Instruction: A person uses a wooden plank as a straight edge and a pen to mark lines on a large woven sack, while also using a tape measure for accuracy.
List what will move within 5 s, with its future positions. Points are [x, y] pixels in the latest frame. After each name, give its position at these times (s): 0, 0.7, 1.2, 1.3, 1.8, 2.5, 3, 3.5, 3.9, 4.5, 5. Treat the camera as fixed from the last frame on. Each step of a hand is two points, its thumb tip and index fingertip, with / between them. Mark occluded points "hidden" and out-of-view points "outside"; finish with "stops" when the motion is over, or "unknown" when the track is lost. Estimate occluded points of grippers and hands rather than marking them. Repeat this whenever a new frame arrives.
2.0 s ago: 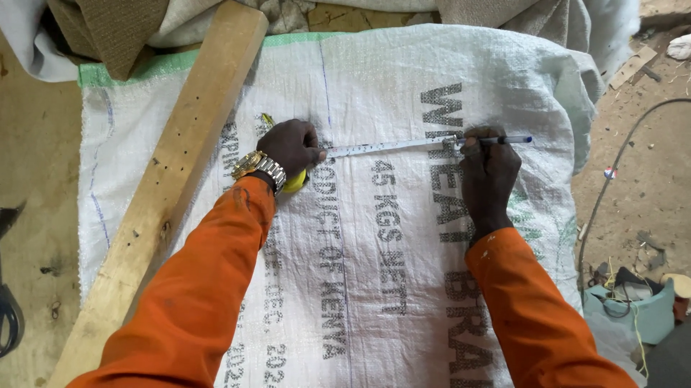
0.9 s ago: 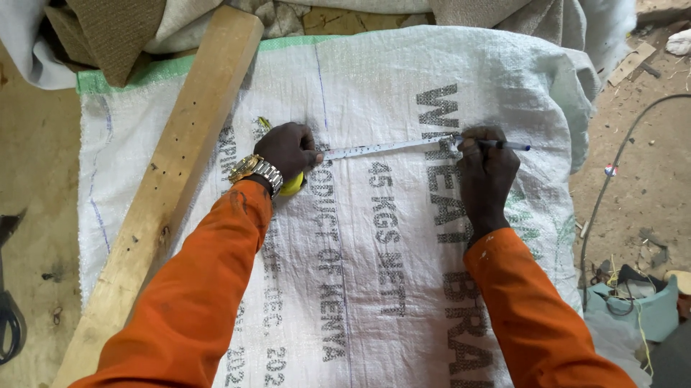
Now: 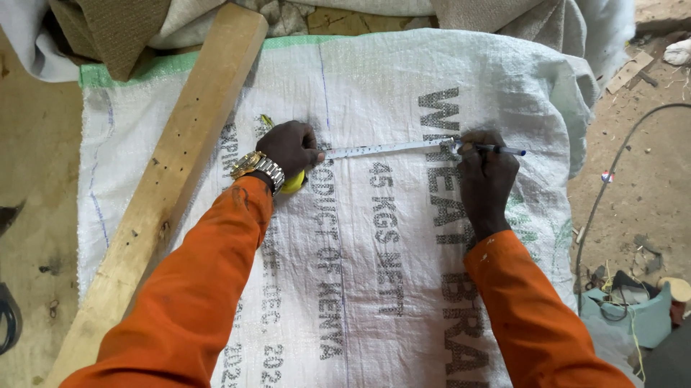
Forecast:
yellow tape measure: [294, 182] [192, 305] outside outside outside [25, 335] stops
blue ballpoint pen: [493, 149] [467, 341] outside outside outside outside outside outside outside outside outside
long wooden plank: [132, 253] [132, 253] [132, 253] [132, 253] [132, 253] [132, 253] [106, 287] [343, 331] [392, 291] [411, 290] [403, 290]
left hand: [319, 159]/[311, 155] [174, 264]/[190, 275] outside outside outside [9, 343]/outside outside outside outside outside/[427, 387] outside/[428, 384]
right hand: [469, 146]/[462, 144] [437, 338]/[428, 327] outside outside outside outside outside outside outside outside outside

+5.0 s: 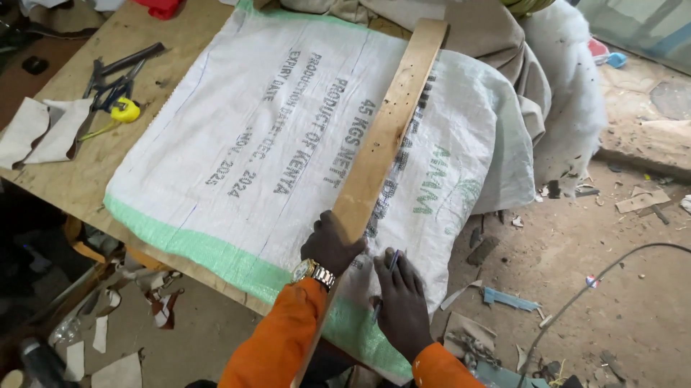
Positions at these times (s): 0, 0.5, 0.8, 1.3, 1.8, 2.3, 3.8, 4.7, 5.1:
blue ballpoint pen: [387, 282] [382, 292] [382, 295] [383, 295] [383, 295] [384, 295] [390, 274] [442, 219] [474, 60]
long wooden plank: [353, 210] [360, 208] [359, 210] [360, 210] [360, 213] [360, 215] [376, 194] [392, 159] [397, 154]
left hand: [367, 239]/[331, 225] [376, 233]/[341, 219] [370, 242]/[339, 214] [371, 242]/[339, 219] [369, 244]/[337, 222] [371, 244]/[338, 222] [394, 179]/[382, 145] [406, 119]/[410, 98] [409, 118]/[411, 96]
right hand: [377, 297]/[377, 256] [364, 299]/[372, 263] [382, 306]/[372, 266] [384, 306]/[372, 268] [375, 302]/[372, 266] [372, 302]/[372, 267] [378, 311]/[373, 268] [421, 199]/[419, 182] [458, 62]/[460, 56]

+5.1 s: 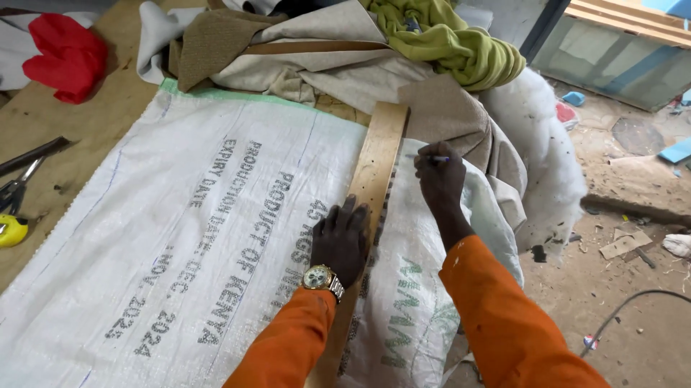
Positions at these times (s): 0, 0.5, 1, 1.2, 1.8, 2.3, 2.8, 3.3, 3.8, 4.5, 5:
blue ballpoint pen: [436, 158] [409, 156] [420, 128] [410, 144] [399, 190] [399, 214] [397, 207] [384, 236] [384, 251] [372, 310] outside
long wooden plank: [354, 280] [350, 284] [347, 287] [346, 291] [350, 287] [349, 293] [348, 290] [346, 296] [344, 300] [342, 299] [344, 308]
left hand: [365, 232]/[366, 205] [366, 230]/[363, 205] [364, 232]/[362, 206] [365, 230]/[362, 207] [363, 231]/[361, 207] [361, 231]/[357, 208] [361, 229]/[357, 208] [352, 226]/[350, 206] [355, 228]/[351, 206] [359, 230]/[355, 208] [341, 234]/[344, 226]
right hand: [417, 159]/[419, 153] [407, 159]/[403, 157] [416, 130]/[413, 127] [406, 147]/[400, 144] [394, 194]/[387, 193] [396, 214]/[388, 211] [399, 206]/[390, 208] [382, 242]/[370, 240] [378, 256]/[373, 249] [361, 308]/[359, 301] outside/[337, 386]

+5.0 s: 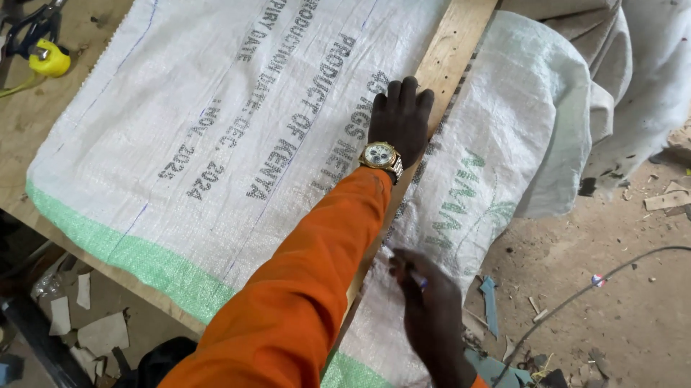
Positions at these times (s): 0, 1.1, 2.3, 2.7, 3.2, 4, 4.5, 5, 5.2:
blue ballpoint pen: [405, 267] outside outside outside outside outside outside outside outside
long wooden plank: [402, 189] [374, 214] [357, 246] [348, 248] [349, 251] [351, 249] [352, 245] [352, 252] [354, 252]
left hand: [414, 109]/[421, 99] [385, 282]/[380, 231] [335, 346]/[320, 278] [331, 342]/[315, 274] [322, 319]/[313, 275] [342, 328]/[312, 253] [342, 329]/[314, 253] [347, 325]/[316, 266] [342, 320]/[319, 269]
right hand: [396, 267]/[393, 251] outside/[343, 370] outside/[350, 382] outside/[353, 382] outside outside outside outside outside/[326, 386]

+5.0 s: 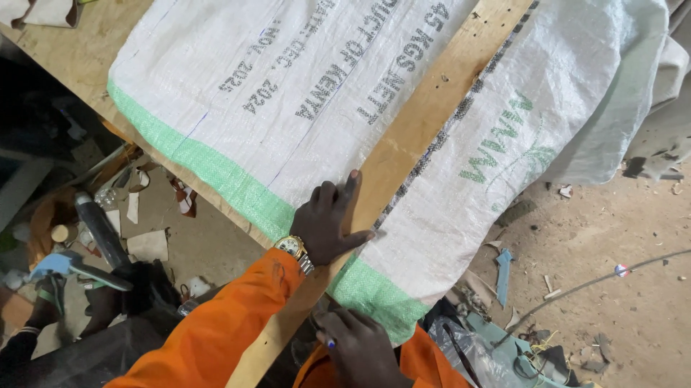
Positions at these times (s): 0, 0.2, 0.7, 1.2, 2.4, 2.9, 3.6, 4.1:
blue ballpoint pen: [328, 336] [370, 278] [383, 267] [427, 212] [435, 180] [436, 181] [441, 179] [508, 96]
long wooden plank: [389, 167] [391, 166] [391, 164] [392, 162] [401, 155] [401, 154] [399, 151] [427, 127]
left hand: [374, 233]/[355, 175] [371, 225]/[358, 177] [370, 224]/[356, 176] [374, 225]/[360, 175] [388, 210]/[378, 163] [389, 209]/[378, 165] [390, 207]/[379, 161] [449, 120]/[449, 52]
right hand: [321, 331]/[316, 318] [363, 275]/[351, 274] [372, 262]/[364, 258] [416, 211]/[407, 201] [420, 208]/[429, 178] [420, 208]/[429, 179] [426, 202]/[436, 175] [487, 113]/[503, 91]

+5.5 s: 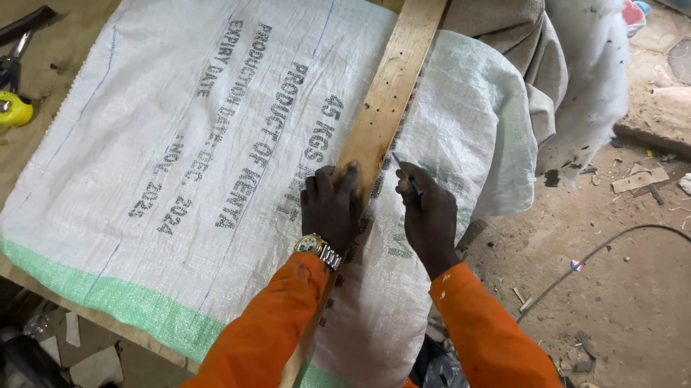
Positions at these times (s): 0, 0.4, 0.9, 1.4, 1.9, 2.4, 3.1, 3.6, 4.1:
blue ballpoint pen: [407, 175] [401, 188] [383, 236] [358, 298] [337, 363] outside outside [365, 378] [418, 337]
long wooden plank: [343, 210] [343, 217] [344, 221] [340, 223] [342, 223] [344, 225] [344, 224] [346, 226] [321, 265]
left hand: [358, 188]/[354, 164] [359, 189]/[354, 165] [358, 191]/[353, 166] [356, 191]/[352, 167] [357, 192]/[352, 168] [356, 193]/[351, 170] [355, 193]/[350, 170] [356, 193]/[352, 171] outside/[254, 357]
right hand: [400, 179]/[401, 165] [395, 187]/[390, 180] [373, 237]/[371, 224] [345, 300]/[344, 282] [325, 359]/[320, 340] outside/[304, 375] outside outside [414, 354]/[400, 327]

